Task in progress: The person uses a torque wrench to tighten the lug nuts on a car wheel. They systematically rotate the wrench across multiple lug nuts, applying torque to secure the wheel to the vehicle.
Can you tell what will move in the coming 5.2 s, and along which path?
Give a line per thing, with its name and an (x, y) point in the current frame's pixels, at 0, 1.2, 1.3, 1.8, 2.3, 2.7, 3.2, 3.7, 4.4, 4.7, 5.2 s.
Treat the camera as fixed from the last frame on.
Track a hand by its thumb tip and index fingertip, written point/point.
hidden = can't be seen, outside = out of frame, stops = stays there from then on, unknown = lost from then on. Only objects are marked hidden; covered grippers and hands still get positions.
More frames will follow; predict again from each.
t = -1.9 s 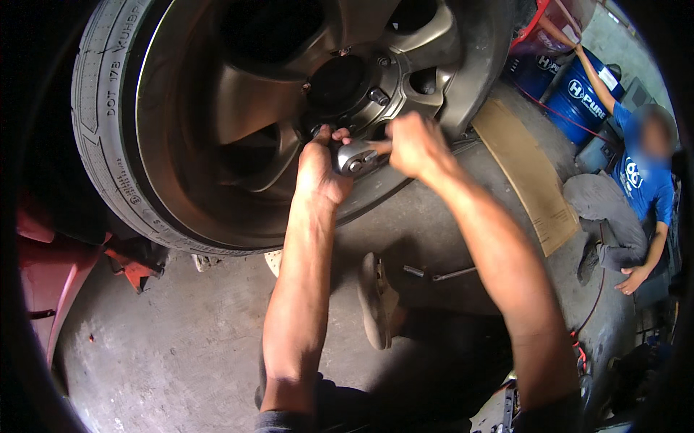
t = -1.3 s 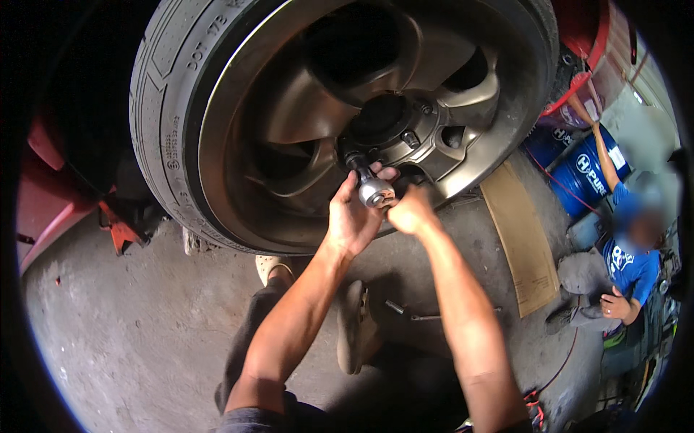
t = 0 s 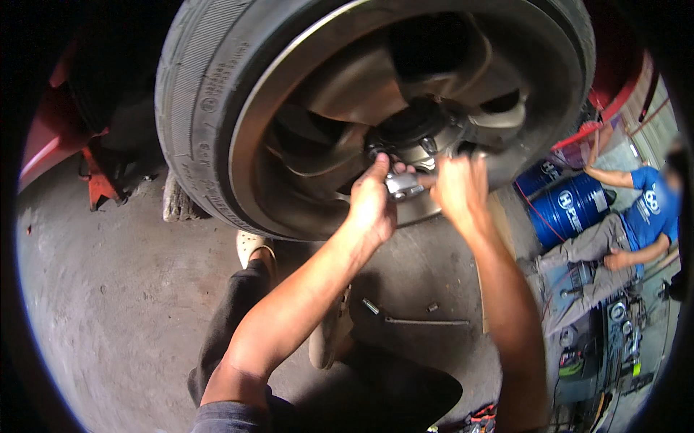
torque wrench with green collar and dark grip: (425, 181) (427, 127) (447, 125) (387, 199) (348, 118) (391, 196) (460, 166) (454, 169) (401, 130) (457, 168) (443, 137)
left hand: (379, 155)/(394, 160) (376, 159)/(386, 163) (378, 161)/(388, 167) (372, 160)/(388, 163) (367, 158)/(381, 159) (369, 155)/(380, 161) (360, 158)/(386, 162) (367, 157)/(383, 162) (371, 161)/(386, 168) (371, 160)/(388, 159) (372, 160)/(383, 163)
right hand: (425, 178)/(433, 175) (398, 163)/(402, 159) (398, 164)/(402, 161) (370, 200)/(378, 190) (375, 162)/(376, 154) (392, 191)/(392, 187) (415, 171)/(413, 172) (398, 175)/(401, 176) (402, 163)/(403, 159) (402, 183)/(403, 177) (394, 164)/(401, 168)

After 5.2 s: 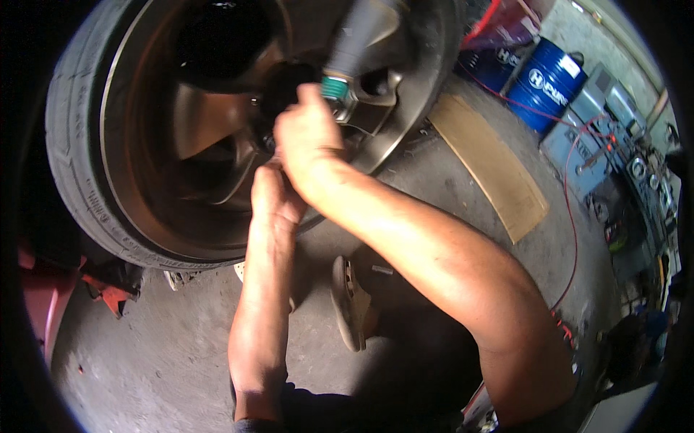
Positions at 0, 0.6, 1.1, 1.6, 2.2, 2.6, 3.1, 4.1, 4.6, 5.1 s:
torque wrench with green collar and dark grip: (336, 87) (305, 173) (253, 118) (305, 167) (330, 108) (311, 164) (313, 111) (320, 157) (321, 85) (325, 166)
left hand: (280, 149)/(294, 145) (279, 146)/(290, 144) (266, 138)/(277, 131) (269, 156)/(291, 147) (281, 147)/(298, 142) (275, 152)/(294, 144) (274, 148)/(286, 142) (284, 146)/(296, 140) (283, 140)/(305, 126) (291, 140)/(297, 138)
right hand: (305, 139)/(315, 138) (304, 190)/(309, 170) (291, 145)/(291, 138) (311, 169)/(313, 164) (292, 153)/(300, 149) (314, 154)/(316, 136) (291, 154)/(291, 153) (323, 153)/(327, 147) (296, 134)/(293, 129) (321, 167)/(325, 158)

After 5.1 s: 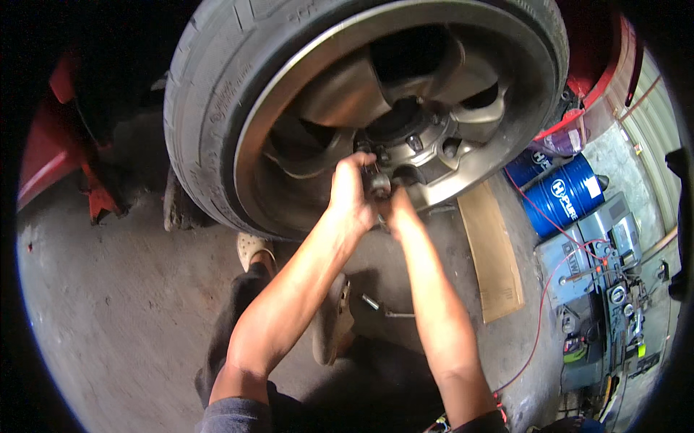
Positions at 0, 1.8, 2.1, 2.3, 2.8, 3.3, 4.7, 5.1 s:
torque wrench with green collar and dark grip: (382, 195) (442, 144) (456, 156) (358, 223) (431, 178) (433, 180) (417, 191) (335, 55)
left hand: (373, 160)/(378, 160) (391, 155)/(416, 168) (388, 157)/(400, 168) (377, 164)/(362, 178) (361, 160)/(369, 178) (363, 159)/(373, 170) (371, 159)/(371, 161) (345, 161)/(352, 156)

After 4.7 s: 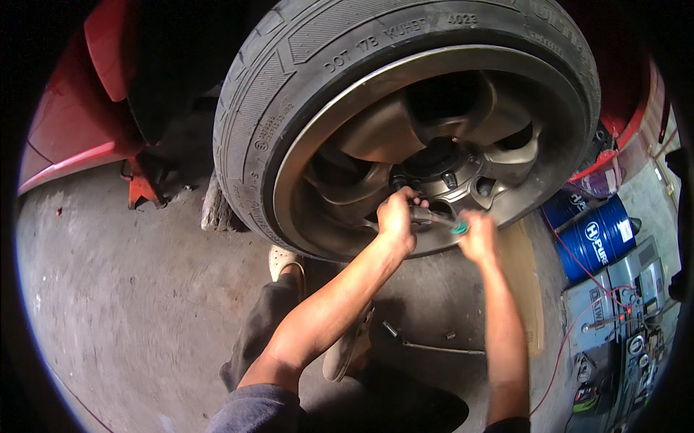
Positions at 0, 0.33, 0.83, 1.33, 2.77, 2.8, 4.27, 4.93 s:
torque wrench with green collar and dark grip: (453, 225) (387, 90) (452, 183) (475, 193) (363, 141) (399, 122) (432, 253) (484, 218)
left hand: (414, 192)/(413, 193) (389, 190)/(396, 186) (399, 189)/(401, 188) (393, 183)/(415, 187) (408, 211)/(431, 206) (407, 209)/(430, 205) (426, 202)/(430, 207) (427, 199)/(429, 204)
right hand: (466, 228)/(464, 218) (398, 148)/(401, 146) (473, 164)/(474, 161) (494, 177)/(492, 176) (403, 189)/(390, 181) (410, 193)/(402, 182) (434, 263)/(439, 256) (500, 215)/(494, 195)

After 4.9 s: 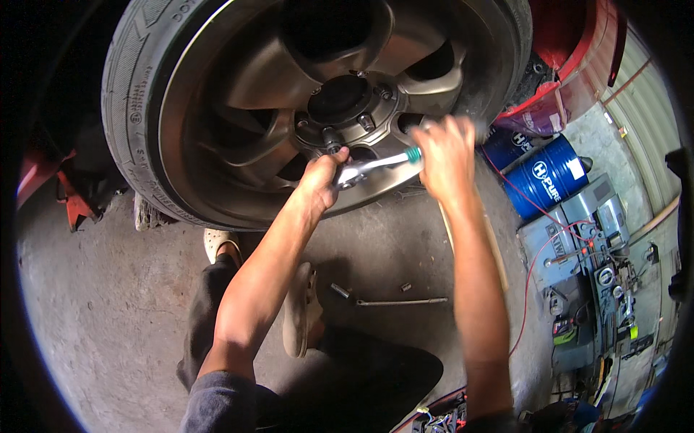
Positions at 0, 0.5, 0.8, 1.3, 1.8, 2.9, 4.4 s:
torque wrench with green collar and dark grip: (408, 157) (393, 184) (296, 121) (349, 203) (339, 130) (374, 175) (325, 148)
left hand: (344, 147)/(346, 152) (336, 156)/(353, 164) (325, 151)/(331, 154) (343, 146)/(347, 154) (339, 144)/(342, 152) (341, 144)/(347, 152) (323, 152)/(348, 156)
right hand: (424, 150)/(414, 130) (407, 194)/(404, 181) (305, 130)/(298, 115) (340, 205)/(350, 204) (331, 159)/(345, 162) (386, 176)/(383, 172) (331, 179)/(331, 166)

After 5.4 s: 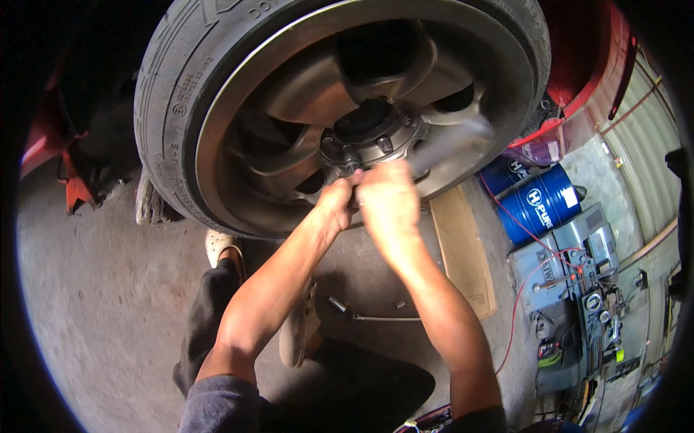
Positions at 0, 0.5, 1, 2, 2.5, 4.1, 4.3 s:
torque wrench with green collar and dark grip: (414, 163) (425, 175) (384, 195) (433, 147) (383, 198) (389, 193) (385, 189)
right hand: (377, 192)/(380, 187) (382, 185)/(391, 183) (382, 201)/(383, 186) (383, 181)/(380, 182) (383, 204)/(387, 194) (390, 199)/(386, 190) (392, 185)/(390, 183)

